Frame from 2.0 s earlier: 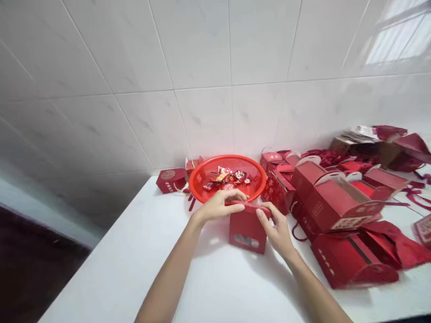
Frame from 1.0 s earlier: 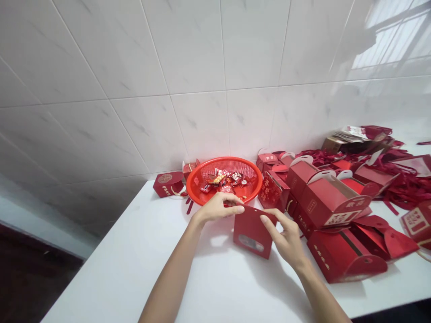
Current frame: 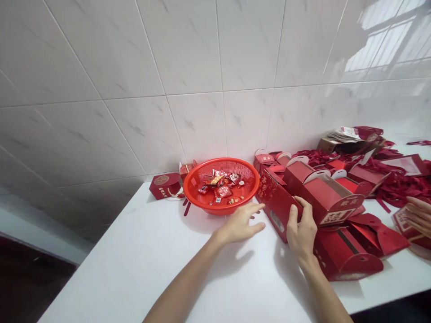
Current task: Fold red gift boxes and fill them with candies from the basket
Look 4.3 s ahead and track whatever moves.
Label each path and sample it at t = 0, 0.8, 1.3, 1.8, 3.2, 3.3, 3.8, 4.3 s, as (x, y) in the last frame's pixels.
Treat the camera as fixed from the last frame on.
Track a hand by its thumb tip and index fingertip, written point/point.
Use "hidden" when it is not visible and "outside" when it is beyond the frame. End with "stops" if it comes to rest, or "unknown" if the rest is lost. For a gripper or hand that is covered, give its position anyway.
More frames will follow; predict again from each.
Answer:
red gift box with oval window: (283, 213) (278, 195) (274, 189) (270, 184) stops
red gift box with rope handles and white lining: (166, 186) (166, 186) (166, 186) (166, 186) hidden (187, 174) (261, 235) (252, 239)
left hand: (264, 225)/(266, 205) (283, 220)/(261, 188) unknown
right hand: (294, 205)/(294, 197) (280, 211)/(291, 194) (277, 215)/(280, 200) (275, 216)/(275, 205) (271, 219)/(269, 210) (271, 219)/(269, 210) (289, 221)/(282, 203) (267, 224)/(265, 204)

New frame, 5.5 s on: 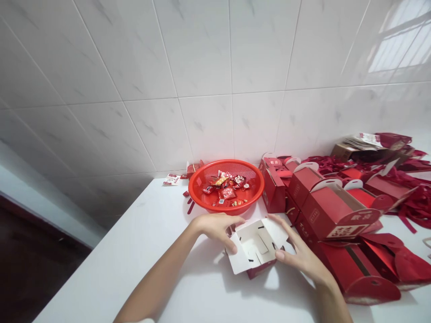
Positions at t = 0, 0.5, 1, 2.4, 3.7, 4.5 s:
red gift box with rope handles and white lining: (255, 248) (250, 248) (251, 258) stops
bunch of red and gold candy packets: hidden hidden hidden (227, 162) (246, 174) (247, 188)
right hand: (272, 252)/(267, 217) (266, 238)/(263, 215) (258, 247)/(258, 216) (260, 239)/(256, 222) (259, 239)/(254, 229) (264, 234)/(263, 242)

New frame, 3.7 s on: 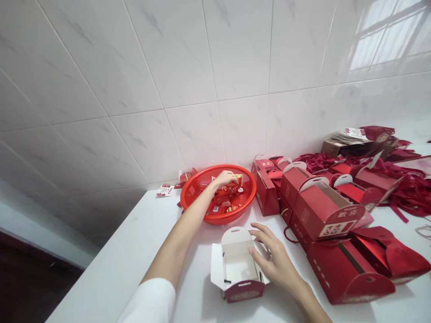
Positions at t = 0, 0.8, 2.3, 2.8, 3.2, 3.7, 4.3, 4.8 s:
red gift box with rope handles and white lining: (241, 268) (241, 268) (242, 257) (243, 255) (247, 250) stops
bunch of red and gold candy packets: (235, 179) (236, 194) (234, 252) (236, 254) (236, 254) hidden hidden hidden
left hand: (238, 175)/(237, 175) (247, 184)/(246, 184) (232, 237)/(249, 241) (233, 239)/(241, 237) (234, 243)/(237, 232) (251, 257)/(254, 247) (242, 251)/(244, 217) (242, 249)/(245, 240)
right hand: (252, 247)/(246, 236) (256, 240)/(255, 249) (258, 231)/(258, 238) (262, 229)/(262, 230) (273, 230)/(268, 225) (255, 241)/(249, 239) (258, 235)/(256, 229) (258, 231)/(260, 230)

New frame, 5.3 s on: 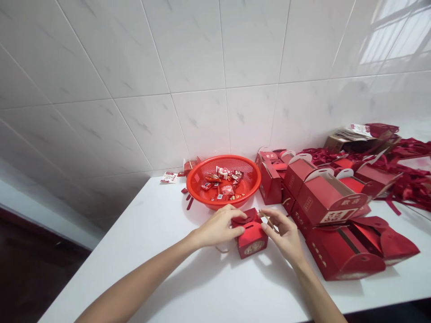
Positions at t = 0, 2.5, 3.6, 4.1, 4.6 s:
red gift box with rope handles and white lining: (251, 234) (270, 140) (267, 151) (264, 149) (262, 149)
right hand: (262, 222)/(261, 212) (267, 120)/(270, 119) (260, 137)/(265, 134) (259, 141)/(263, 137) (255, 131)/(260, 130)

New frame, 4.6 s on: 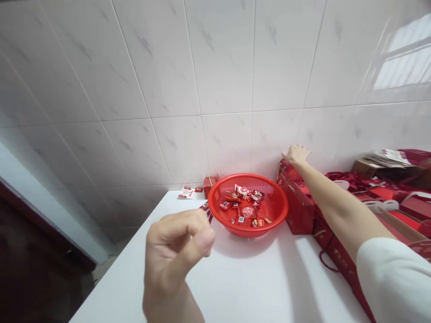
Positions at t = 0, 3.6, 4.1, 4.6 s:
red gift box with rope handles and white lining: (289, 170) (302, 172) stops
red gift box with couple picture: hidden outside (213, 251) (215, 238)
orange-red patterned gift bag with rope handle: hidden hidden outside (136, 316)
dark red gift box with gold handle: hidden hidden (196, 250) (195, 225)
small plain red gift box: hidden hidden (179, 289) (183, 257)
right hand: (281, 151)/(286, 151) outside/(143, 306) (219, 285)/(217, 243) outside

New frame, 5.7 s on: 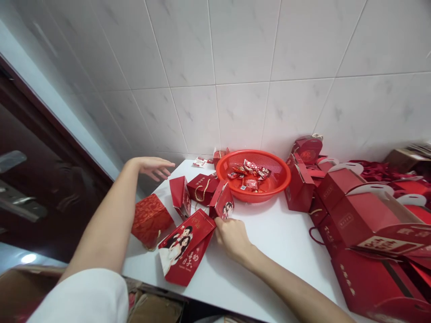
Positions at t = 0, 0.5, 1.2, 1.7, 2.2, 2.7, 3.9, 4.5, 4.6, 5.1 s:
red plastic basket: (253, 176) (253, 176) (253, 176) (253, 176) (253, 176) (253, 176) (253, 176) (248, 171) (247, 171) (244, 170)
red gift box with couple picture: (187, 248) (174, 247) (241, 216) (244, 220) (248, 220) (251, 233) (254, 227) stops
red gift box with couple picture: (222, 202) (222, 202) (222, 202) (222, 202) (211, 186) (211, 181) stops
orange-red patterned gift bag with rope handle: (151, 220) (151, 220) (151, 220) (180, 221) (175, 212) (175, 204) stops
small plain red gift box: (180, 196) (180, 196) (177, 188) (178, 183) stops
right hand: (219, 228)/(217, 229) (202, 225)/(203, 228) (262, 198)/(254, 197) (265, 203)/(256, 198) (269, 203)/(259, 197) (261, 210)/(254, 202) (261, 207)/(255, 206) (263, 205)/(260, 206) (265, 203)/(262, 204) (264, 204)/(269, 212)

